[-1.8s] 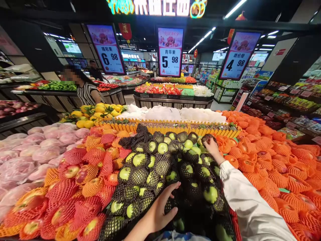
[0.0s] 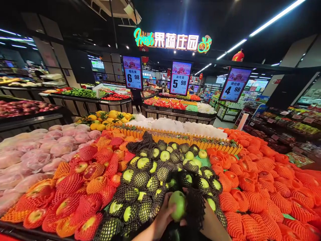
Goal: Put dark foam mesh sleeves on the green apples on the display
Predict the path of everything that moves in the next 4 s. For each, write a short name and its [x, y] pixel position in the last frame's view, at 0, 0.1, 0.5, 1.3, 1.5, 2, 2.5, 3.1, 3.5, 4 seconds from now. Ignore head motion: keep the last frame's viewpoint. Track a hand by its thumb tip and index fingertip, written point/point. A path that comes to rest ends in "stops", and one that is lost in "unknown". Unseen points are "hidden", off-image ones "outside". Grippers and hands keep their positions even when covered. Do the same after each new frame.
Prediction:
green apple: [177, 205] [179, 211] [179, 217] [172, 197] [175, 202] [177, 202] [176, 204] [177, 209] [179, 195] [195, 167]
dark foam mesh sleeve: [195, 209] [194, 214] [190, 220] [172, 201] [174, 206] [177, 206] [179, 206] [182, 212] [184, 199] [195, 170]
left hand: [176, 204]/[182, 195] [179, 215]/[183, 198] [182, 237]/[185, 202] [162, 194]/[176, 198] [163, 196]/[181, 201] [167, 197]/[181, 198] [178, 205]/[178, 197] [186, 209]/[182, 202] [184, 199]/[178, 186] [178, 188]/[177, 171]
right hand: [183, 223]/[183, 189] [182, 230]/[181, 192] [181, 232]/[175, 201] [188, 225]/[189, 224] [185, 234]/[186, 205] [188, 227]/[194, 225] [188, 215]/[186, 214] [181, 231]/[178, 196] [179, 208]/[179, 178] [191, 174]/[196, 160]

